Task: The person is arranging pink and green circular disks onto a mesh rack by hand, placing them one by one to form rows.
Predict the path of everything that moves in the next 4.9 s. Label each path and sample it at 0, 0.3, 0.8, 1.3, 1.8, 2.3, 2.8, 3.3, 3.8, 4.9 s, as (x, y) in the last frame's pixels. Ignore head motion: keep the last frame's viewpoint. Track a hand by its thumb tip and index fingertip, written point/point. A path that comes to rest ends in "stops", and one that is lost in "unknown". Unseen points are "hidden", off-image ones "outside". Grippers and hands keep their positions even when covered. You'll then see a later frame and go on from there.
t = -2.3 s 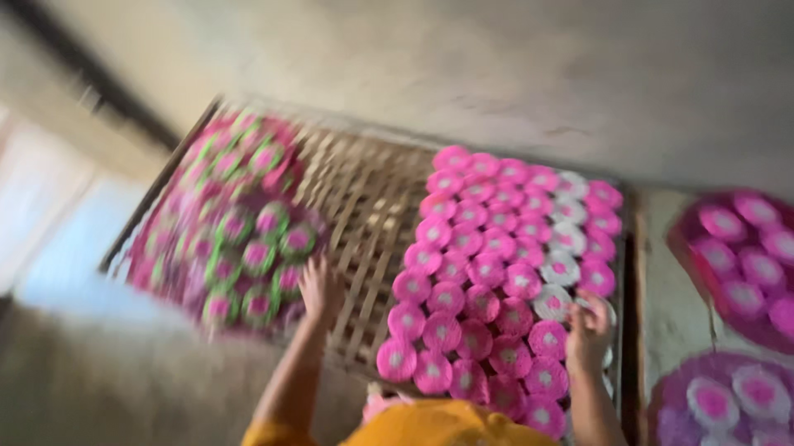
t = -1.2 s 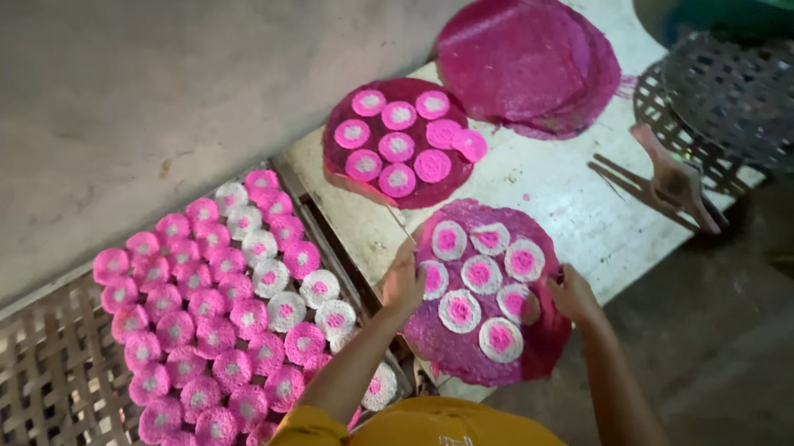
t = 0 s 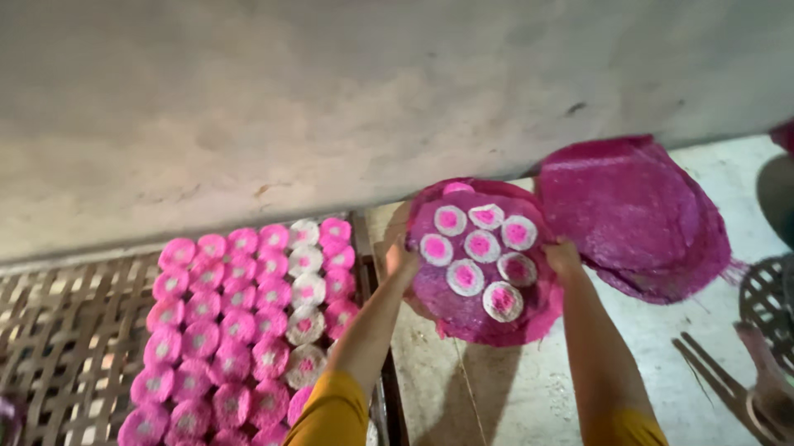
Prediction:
purple-pink mesh sheet with lettering: (481, 260) (481, 295) (195, 385) outside outside stops
dark red mesh sheet: (478, 254) (490, 296) (232, 377) (25, 398) (27, 387) stops
white disk with pink center: (486, 217) (473, 250) (186, 326) outside outside (91, 349) (214, 253) (210, 213) (189, 212) (189, 212)
white disk with pink center: (450, 221) (440, 251) (141, 339) outside outside (37, 336) (32, 344) outside (140, 254) (175, 238)
white disk with pink center: (435, 249) (427, 275) (104, 382) outside outside outside outside outside outside outside
white disk with pink center: (481, 247) (466, 284) (167, 378) outside outside outside stops
white disk with pink center: (519, 233) (501, 257) (205, 335) (1, 377) outside outside stops
white disk with pink center: (465, 278) (441, 322) outside outside outside outside stops
white disk with pink center: (502, 301) (484, 348) outside outside outside stops
white disk with pink center: (516, 269) (492, 307) (154, 422) outside outside stops
pink disk with white center: (458, 191) (375, 212) (202, 258) outside outside outside outside outside outside hidden
left hand: (416, 245)/(408, 238) (407, 265)/(403, 253) (85, 371)/(87, 353) outside outside (30, 334)/(35, 322) (36, 338)/(48, 326) outside/(5, 328) (6, 317)/(19, 294) outside
right hand: (540, 240)/(545, 235) (530, 262)/(532, 248) (264, 330)/(264, 315) (99, 370)/(102, 352) (3, 383)/(22, 355) (106, 349)/(122, 343) (221, 251)/(231, 242) (224, 208)/(225, 196) (143, 254)/(155, 252) outside

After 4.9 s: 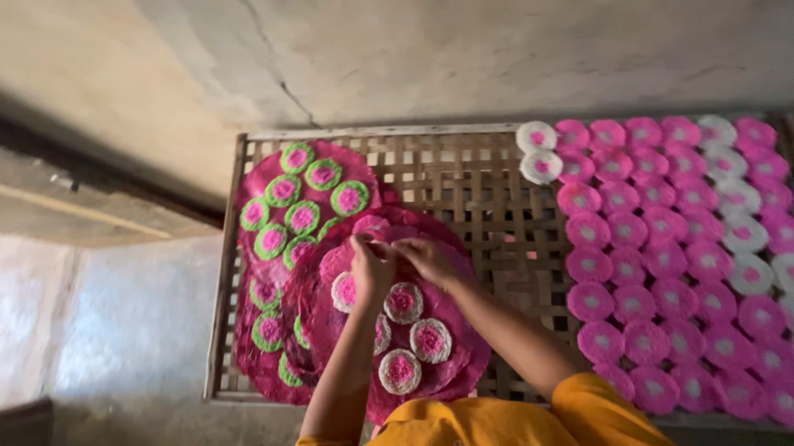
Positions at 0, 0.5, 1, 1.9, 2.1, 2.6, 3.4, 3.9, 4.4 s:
purple-pink mesh sheet with lettering: (391, 316) (391, 316) (391, 316) (391, 316) (391, 316) (391, 316) (413, 298) (424, 300) (413, 298)
white disk with pink center: (375, 248) (433, 227) (448, 233) (560, 195) stops
white disk with pink center: (403, 302) (403, 302) (421, 302) (495, 259) (545, 232) (564, 227) stops
white disk with pink center: (431, 341) (431, 341) (431, 341) (431, 341) (431, 341) (454, 346) (547, 253) (568, 260) (568, 260)
white disk with pink center: (346, 291) (346, 291) (346, 291) (346, 291) (346, 291) (346, 291) (362, 284) (443, 277) (567, 299)
white disk with pink center: (378, 334) (378, 334) (378, 334) (378, 334) (378, 334) (378, 334) (390, 317) (403, 315) (392, 306)
white disk with pink center: (399, 370) (399, 370) (399, 370) (399, 370) (399, 370) (399, 370) (422, 352) (425, 356) (419, 351)
left hand: (390, 246)/(369, 237) (406, 293)/(401, 268) (412, 301)/(397, 288) (475, 288)/(469, 267) (446, 333)/(441, 303) (467, 334)/(463, 323) (339, 289)/(333, 282) (359, 273)/(360, 271) (352, 309)/(336, 292)
right hand: (397, 245)/(390, 252) (487, 211)/(485, 205) (462, 223)/(462, 216) (509, 251)/(506, 242) (553, 226)/(557, 214) (515, 278)/(514, 280) (540, 252)/(549, 231) (461, 282)/(461, 272) (575, 296)/(590, 284)

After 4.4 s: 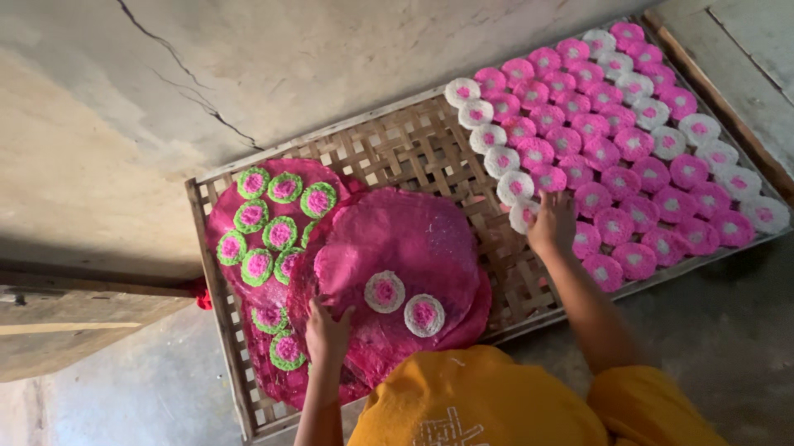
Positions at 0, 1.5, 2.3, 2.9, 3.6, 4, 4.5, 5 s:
purple-pink mesh sheet with lettering: (399, 273) (408, 255) (398, 264) (449, 217) (651, 173) stops
bright pink mesh sheet: hidden hidden hidden (417, 301) (401, 291) (407, 284) (408, 266) (402, 281)
white disk with pink center: (385, 292) (539, 243) stops
white disk with pink center: (424, 315) (445, 286) (557, 284) (559, 264) stops
white disk with pink center: hidden hidden hidden (416, 236) (410, 226) (407, 214) (427, 101) (428, 99)
left hand: (349, 308)/(328, 300) (415, 311)/(424, 292) (350, 310)/(351, 320) (421, 263)/(421, 242) (365, 252)/(351, 250) (360, 254)/(349, 249) (341, 266)/(306, 260) (327, 259)/(330, 261)
right hand: (531, 212)/(537, 196) (461, 298)/(459, 280) (568, 283)/(578, 273) (534, 215)/(529, 211) (436, 244)/(438, 223) (411, 205)/(414, 204) (433, 96)/(433, 86) (383, 149)/(386, 153)

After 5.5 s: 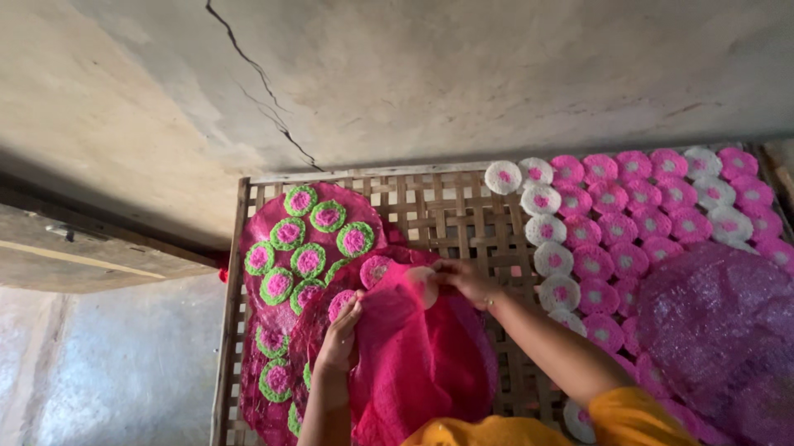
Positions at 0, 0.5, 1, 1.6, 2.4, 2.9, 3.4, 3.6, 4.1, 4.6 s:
bright pink mesh sheet: (416, 353) (411, 341) (436, 365) (689, 309) (693, 335) stops
dark red mesh sheet: (395, 338) (395, 338) (395, 338) (395, 338) (395, 338) (402, 333) (420, 319) stops
white disk with pink center: (422, 286) (502, 199) stops
pink disk with white center: hidden hidden hidden (447, 303) (474, 294) (498, 227) (507, 228) stops
pink disk with white center: (377, 271) (377, 271) (377, 271) (377, 271) (377, 271) (377, 271) (431, 252) (470, 256) (501, 263) (512, 272)
pink disk with white center: hidden hidden hidden (418, 321) (418, 321) (418, 321) (418, 321) (418, 321) (442, 299) (436, 301)
pink disk with white center: (344, 306) (344, 306) (344, 306) (344, 306) (344, 306) (344, 306) (344, 306) (344, 306) (386, 275) (383, 281)
pink disk with white center: hidden hidden hidden (398, 353) (398, 353) (398, 353) (398, 353) (398, 353) (412, 326) (408, 333)
pink disk with white center: hidden hidden (346, 371) (346, 371) (346, 371) hidden hidden hidden (369, 315) (368, 323)
pink disk with white center: hidden hidden hidden (390, 397) (390, 397) (390, 397) (390, 397) (390, 397) (386, 364) (379, 373)
left hand: (356, 305)/(366, 294) (341, 326)/(336, 312) (428, 315)/(438, 301) (418, 302)/(416, 277) (486, 307)/(458, 272) (367, 275)/(350, 271) (430, 251)/(419, 246) (421, 265)/(408, 253) (352, 295)/(339, 284) (344, 306)/(339, 301)
right hand: (435, 274)/(430, 274) (513, 189)/(510, 180) (443, 319)/(444, 295) (757, 313)/(765, 309) (480, 286)/(475, 282) (504, 224)/(505, 206) (435, 275)/(436, 259) (487, 258)/(489, 246) (489, 268)/(497, 258) (427, 288)/(433, 278)

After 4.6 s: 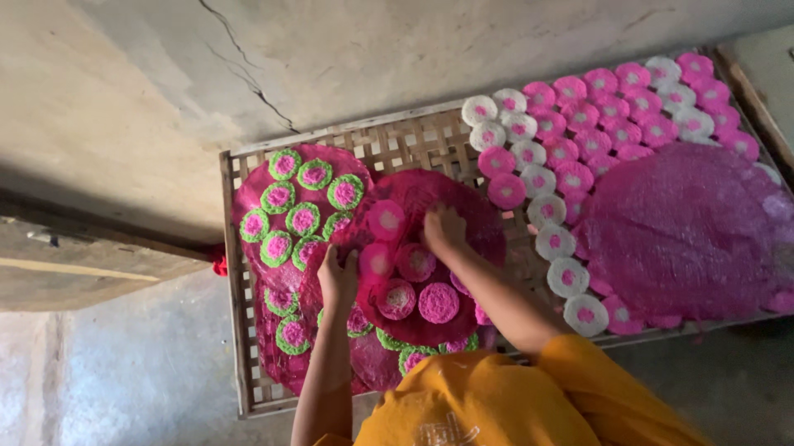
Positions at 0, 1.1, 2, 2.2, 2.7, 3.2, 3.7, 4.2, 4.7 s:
dark red mesh sheet: (428, 258) (393, 279) stops
pink disk with white center: (439, 228) (514, 226) stops
pink disk with white center: hidden (472, 305) (487, 308) (490, 305) (494, 300) (470, 307) (468, 306) (469, 299) (469, 298)
plain pink disk: (438, 302) hidden (422, 320) stops
pink disk with white center: (386, 219) (343, 256) stops
pink disk with white center: (417, 261) (388, 286) stops
pink disk with white center: (377, 261) (347, 301) stops
pink disk with white center: (396, 299) (380, 330) stops
left hand: (352, 251)/(346, 248) (463, 321)/(459, 289) (465, 312)/(474, 295) (468, 308)/(476, 294) (478, 309)/(477, 297) (469, 311)/(444, 262) (469, 311)/(436, 255) (457, 298)/(453, 267) (461, 299)/(469, 287)
right hand: (428, 227)/(433, 217) (482, 303)/(488, 292) (500, 311)/(493, 297) (506, 304)/(498, 286) (492, 301)/(490, 298) (481, 310)/(463, 298) (470, 309)/(469, 301) (475, 301)/(470, 290) (474, 294)/(470, 286)

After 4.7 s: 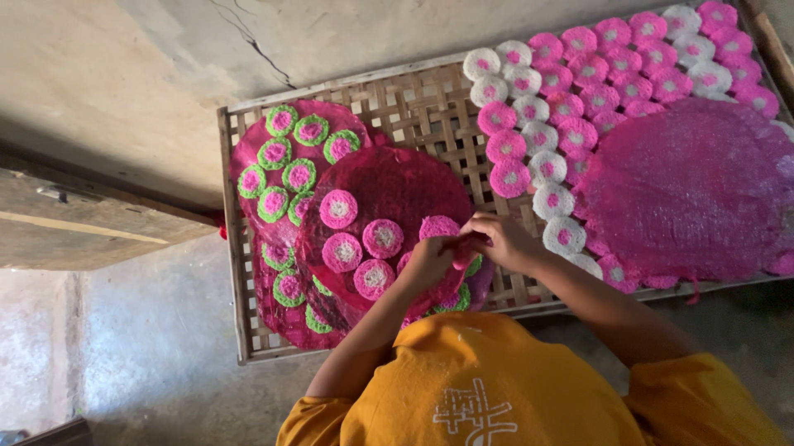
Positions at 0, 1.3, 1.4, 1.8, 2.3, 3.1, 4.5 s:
pink disk with white center: (463, 251) (465, 261) (480, 258) (515, 215) stops
plain pink disk: (439, 232) (439, 232) (439, 232) (439, 232) (441, 237) (521, 253) (513, 260)
plain pink disk: (413, 271) (413, 271) (413, 271) (413, 271) (413, 271) (420, 273) (525, 297)
pink disk with white center: (337, 208) (337, 208) (337, 208) (337, 208) (337, 208) (337, 208) (348, 229)
pink disk with white center: (382, 239) (382, 239) (382, 239) (382, 239) (382, 239) (382, 239) (399, 253)
pink disk with white center: (341, 251) (341, 251) (341, 251) (341, 251) (341, 251) (341, 251) (358, 272)
pink disk with white center: (373, 279) (373, 279) (373, 279) (373, 279) (373, 279) (373, 279) (396, 294)
left hand: (455, 252)/(464, 241) (450, 245)/(428, 212) (448, 238)/(434, 204) (437, 238)/(431, 211) (432, 239)/(423, 221) (411, 280)/(406, 249) (315, 244)/(315, 239)
right hand: (466, 245)/(463, 238) (467, 254)/(465, 245) (476, 251)/(483, 249) (519, 203)/(522, 197) (526, 201)/(531, 184) (528, 253)/(530, 235) (426, 266)/(428, 246)

